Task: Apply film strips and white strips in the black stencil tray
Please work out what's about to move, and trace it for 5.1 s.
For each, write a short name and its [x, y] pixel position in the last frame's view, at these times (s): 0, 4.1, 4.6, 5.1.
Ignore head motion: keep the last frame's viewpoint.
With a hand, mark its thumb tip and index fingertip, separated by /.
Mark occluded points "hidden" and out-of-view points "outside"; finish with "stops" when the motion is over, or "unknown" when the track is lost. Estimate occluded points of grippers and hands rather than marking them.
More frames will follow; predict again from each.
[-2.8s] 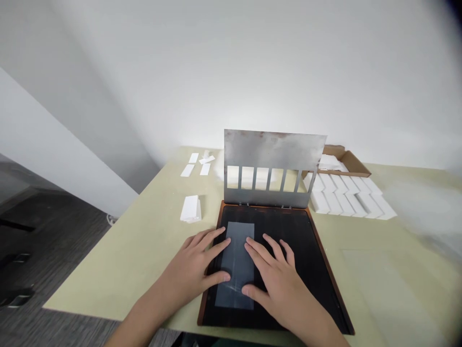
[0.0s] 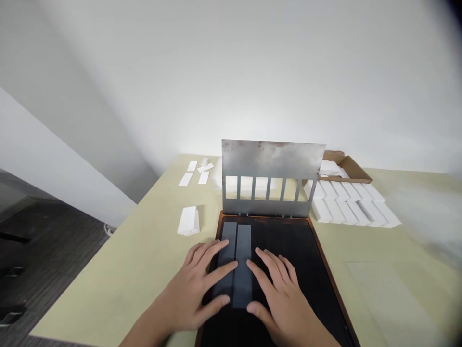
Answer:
translucent film strip: [226, 262] [239, 259] stops
translucent film strip: [243, 265] [251, 258] stops
clear backing sheet: [390, 304] [390, 304] [390, 304] [407, 291]
right hand: [249, 303]/[246, 265] [432, 260]/[440, 251] [398, 274]/[403, 251] [433, 293]/[431, 294]

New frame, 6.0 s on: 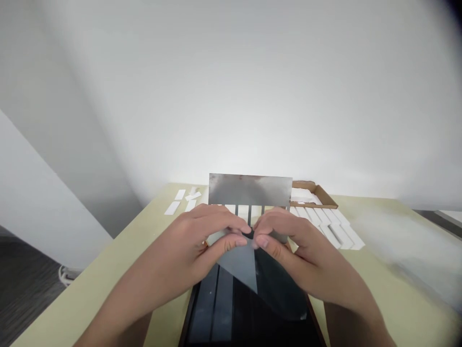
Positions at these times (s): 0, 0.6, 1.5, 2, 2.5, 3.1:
translucent film strip: [242, 262] [240, 302] [251, 334] outside outside [268, 344]
clear backing sheet: [271, 275] [273, 305] [287, 325] [289, 334] [310, 337] [312, 328]
left hand: [240, 238]/[246, 243] [245, 259]/[260, 260] [244, 273]/[278, 298] [236, 276]/[268, 306] [218, 292]/[252, 335] [209, 307]/outside
right hand: [258, 242]/[258, 254] [258, 259]/[267, 275] [264, 277]/[267, 298] [268, 284]/[270, 306] [287, 289]/[293, 322] [299, 261]/[303, 291]

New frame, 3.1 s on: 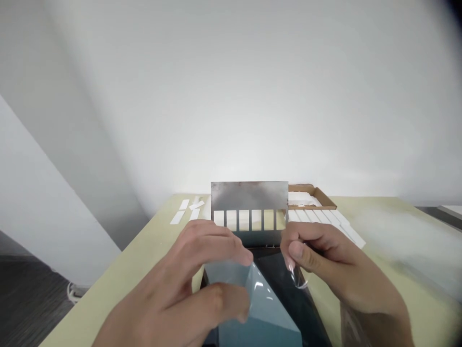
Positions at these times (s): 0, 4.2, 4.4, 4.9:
translucent film strip: [258, 308] [250, 292] [250, 305] [250, 305]
translucent film strip: hidden [322, 244] [322, 251] [238, 281]
translucent film strip: hidden [335, 247] [335, 252] [258, 281]
clear backing sheet: [300, 304] [351, 253] [349, 267] [278, 281]
left hand: [212, 283]/[238, 315] [239, 292]/[249, 272] [245, 261]/[258, 241] [258, 231]/[262, 242]
right hand: [284, 247]/[290, 272] [356, 207]/[364, 220] [330, 220]/[338, 235] [284, 233]/[288, 242]

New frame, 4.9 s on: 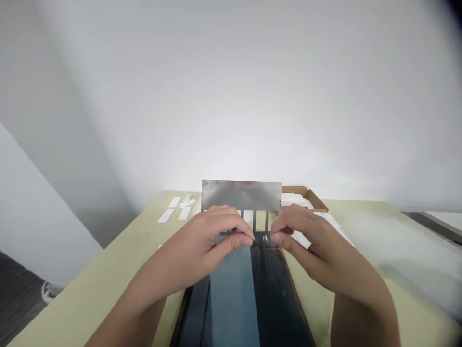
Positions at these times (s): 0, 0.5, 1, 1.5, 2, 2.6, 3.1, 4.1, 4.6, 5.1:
translucent film strip: [222, 289] [230, 272] [223, 292] [230, 296] [231, 338] [245, 346] [249, 335] [243, 320] [206, 271] [219, 242]
translucent film strip: [244, 289] [247, 279] [246, 298] [249, 302] [259, 340] outside outside [303, 309] [224, 274] [232, 235]
clear backing sheet: [266, 289] [268, 283] [268, 293] [273, 301] [284, 323] [304, 325] [309, 308] [359, 265] [392, 264] [415, 263]
left hand: [247, 235]/[251, 246] [241, 242]/[251, 245] [242, 248]/[257, 253] [233, 250]/[263, 265] [237, 274]/[270, 310] [238, 313]/[254, 307] [245, 326]/outside outside/[182, 346] [223, 218]/[221, 214] [237, 209]/[238, 211]
right hand: [275, 237]/[279, 247] [260, 238]/[262, 252] [260, 247]/[264, 262] [259, 252]/[264, 266] [269, 276]/[281, 289] [303, 289]/[312, 304] [310, 256]/[316, 275] [344, 207]/[342, 217] unknown

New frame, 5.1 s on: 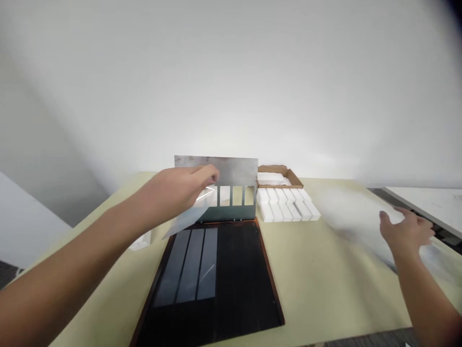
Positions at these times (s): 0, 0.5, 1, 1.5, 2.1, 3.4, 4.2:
translucent film strip: [209, 262] [209, 262] [209, 262] [208, 259] [206, 283] outside [205, 337]
translucent film strip: [186, 214] [217, 276] [227, 292] [231, 280] stops
translucent film strip: [199, 207] [233, 272] [243, 289] [246, 279] stops
left hand: [203, 182]/[206, 185] [246, 304]/[261, 302] [201, 293]/[212, 288] [199, 296]/[213, 276] outside/[213, 306] outside/[218, 320] [204, 337]/[213, 325]
right hand: [382, 212]/[394, 210] [279, 274]/[270, 266] [246, 304]/[234, 281] [251, 290]/[242, 274] [252, 289]/[244, 272] [254, 288]/[251, 269] [252, 290]/[250, 270]

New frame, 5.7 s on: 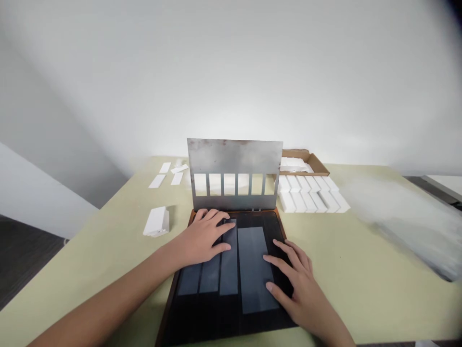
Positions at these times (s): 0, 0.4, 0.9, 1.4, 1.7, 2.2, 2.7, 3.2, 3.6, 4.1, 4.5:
translucent film strip: [249, 268] [249, 268] [248, 265] [247, 260] [247, 259] [247, 256] [243, 257] [244, 254] stops
translucent film strip: [265, 267] [265, 267] [263, 263] [262, 258] [263, 257] [263, 254] [266, 254] [263, 254] [261, 251] [261, 251] hidden
left hand: [230, 243]/[236, 225] [227, 242]/[234, 226] [225, 242]/[230, 226] [224, 241]/[229, 226] [225, 242]/[231, 227] [256, 268]/[251, 227] [252, 272]/[251, 229] [247, 239]/[249, 225] [246, 240]/[248, 226] [248, 237]/[248, 226] [246, 235]/[245, 224]
right hand: [271, 283]/[265, 258] [269, 274]/[264, 252] [260, 250]/[253, 236] [261, 252]/[253, 233] [261, 252]/[254, 232] [259, 268]/[253, 229] [264, 273]/[255, 229] [262, 269]/[255, 229] [261, 266]/[255, 226] [260, 261]/[256, 225] unknown

